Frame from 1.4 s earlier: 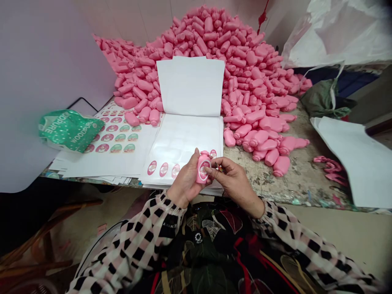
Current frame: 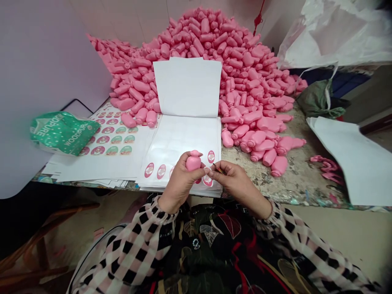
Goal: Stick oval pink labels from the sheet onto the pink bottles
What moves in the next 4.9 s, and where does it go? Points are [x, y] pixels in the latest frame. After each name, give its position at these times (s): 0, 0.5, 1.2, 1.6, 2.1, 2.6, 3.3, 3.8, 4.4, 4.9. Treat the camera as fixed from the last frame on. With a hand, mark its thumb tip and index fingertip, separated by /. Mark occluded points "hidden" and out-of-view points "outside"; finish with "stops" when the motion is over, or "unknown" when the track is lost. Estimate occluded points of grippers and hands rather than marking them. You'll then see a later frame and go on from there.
pink plastic bottle: [194, 164] [184, 158] [179, 159] [194, 169] [196, 170] stops
left hand: [208, 170]/[201, 156] [202, 163]/[192, 151] [185, 145]/[188, 147] [185, 151]/[197, 156] [187, 153]/[199, 157] [188, 154]/[201, 158] [189, 153]/[203, 157] [191, 154]/[204, 158] [191, 155]/[205, 158] [206, 166]/[206, 161]
right hand: [208, 171]/[213, 176] [209, 172]/[211, 163] [205, 169]/[211, 174] [201, 168]/[207, 176] [201, 168]/[206, 175] [202, 168]/[207, 175] [203, 167]/[209, 176] [202, 168]/[209, 176] [201, 169]/[209, 176] [201, 172]/[206, 176]

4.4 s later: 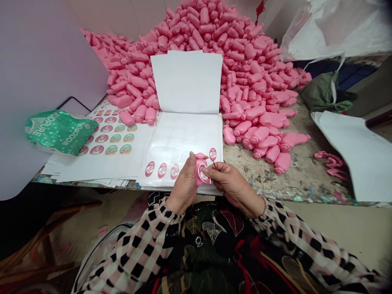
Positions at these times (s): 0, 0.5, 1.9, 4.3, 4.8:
pink plastic bottle: [228, 135] [228, 135] [228, 135] [225, 132] [204, 148]
oval pink label: [204, 172] [204, 176] [196, 175] hidden hidden
small thin metal blade tool: [214, 164] [213, 165] [211, 172] hidden hidden
left hand: [192, 153]/[207, 156] [208, 164]/[208, 159] [196, 155]/[205, 158] unknown
right hand: [204, 168]/[211, 175] [203, 171]/[208, 174] [200, 176]/[212, 173] [226, 137]/[227, 133] [210, 157]/[209, 141]

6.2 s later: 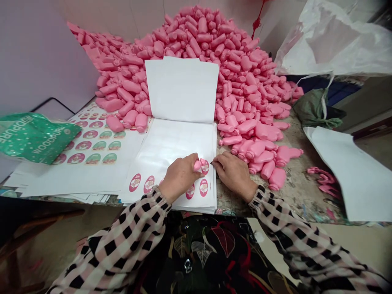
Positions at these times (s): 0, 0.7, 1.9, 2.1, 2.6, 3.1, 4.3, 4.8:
pink plastic bottle: [197, 166] [198, 166] [198, 169] [185, 161] [184, 180] [183, 183] [184, 186] [186, 186]
oval pink label: [205, 167] [205, 167] [213, 161] [212, 163] [188, 183] [185, 185] [185, 187] [187, 188]
small thin metal blade tool: [213, 163] [212, 164] [225, 164] [227, 165] hidden hidden hidden [203, 174]
left hand: [202, 174]/[199, 166] [201, 174]/[201, 165] [206, 183]/[203, 158] [193, 160]/[198, 156] [176, 158]/[193, 164] [178, 162]/[193, 167] [181, 165]/[196, 168] [181, 164]/[193, 169]
right hand: [214, 162]/[215, 164] [214, 165]/[214, 166] [220, 161]/[222, 165] [219, 163]/[223, 165] [194, 182]/[201, 184] [191, 185]/[198, 186] [190, 184]/[197, 186] [190, 183]/[202, 176]

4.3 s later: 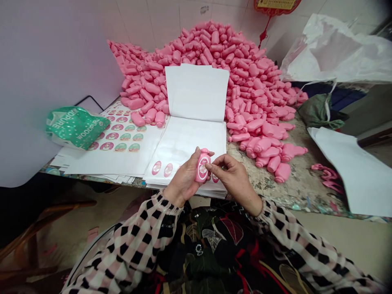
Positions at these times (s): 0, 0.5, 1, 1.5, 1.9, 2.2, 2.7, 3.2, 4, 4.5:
pink plastic bottle: [203, 167] [204, 168] [203, 170] [203, 171] [202, 171] [201, 170] [201, 171] [203, 174] [205, 176] [207, 178]
oval pink label: [203, 168] [204, 170] [202, 172] [202, 173] [202, 173] [201, 172] [201, 172] [203, 176] [205, 178] [206, 180]
small thin metal blade tool: hidden [218, 159] [217, 162] [215, 167] [215, 168] [214, 168] [215, 168] [215, 167] [216, 165] [218, 168]
left hand: [201, 149]/[212, 154] [200, 149]/[210, 154] [199, 153]/[211, 154] [199, 155]/[212, 156] [198, 155]/[211, 156] [196, 155]/[210, 157] [197, 156]/[210, 158] [200, 157]/[214, 159] [202, 157]/[216, 161] [206, 158]/[217, 168]
right hand: [208, 165]/[212, 169] [208, 165]/[216, 162] [208, 169]/[216, 161] [216, 170]/[213, 170] [216, 170]/[213, 171] [214, 170]/[212, 172] [216, 169]/[214, 171] [217, 169]/[215, 169] stops

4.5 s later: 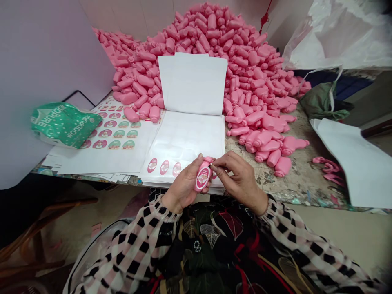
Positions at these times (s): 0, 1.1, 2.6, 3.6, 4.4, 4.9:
left hand: [202, 154]/[214, 164] [215, 182]/[214, 164] [215, 184]/[213, 172] [201, 159]/[218, 166] unknown
right hand: [215, 168]/[212, 167] [214, 167]/[215, 164] [221, 177]/[214, 172] [214, 166]/[219, 167] [248, 155]/[250, 139] [258, 139]/[257, 127]

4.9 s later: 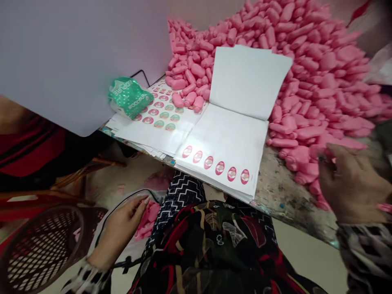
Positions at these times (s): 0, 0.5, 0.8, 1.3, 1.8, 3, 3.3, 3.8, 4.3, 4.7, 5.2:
pink plastic bottle: hidden [243, 162] [243, 169] [243, 180] [236, 176] [240, 176] stops
small thin metal blade tool: hidden hidden hidden hidden [264, 172] [257, 173] [254, 174] [255, 172] [256, 175] stops
left hand: [151, 202]/[151, 197] [240, 169]/[247, 170] [238, 162]/[248, 164] [245, 183]/[239, 174] [243, 182]/[238, 179] [240, 184]/[243, 165] stops
right hand: [317, 157]/[320, 143] [268, 165]/[262, 161] [248, 190]/[250, 184] [257, 186]/[257, 181] [267, 175]/[262, 174] [259, 174]/[258, 176] [257, 175]/[257, 177] [256, 173]/[254, 176] [257, 176]/[256, 179] [256, 176]/[255, 179] [252, 174]/[255, 179]

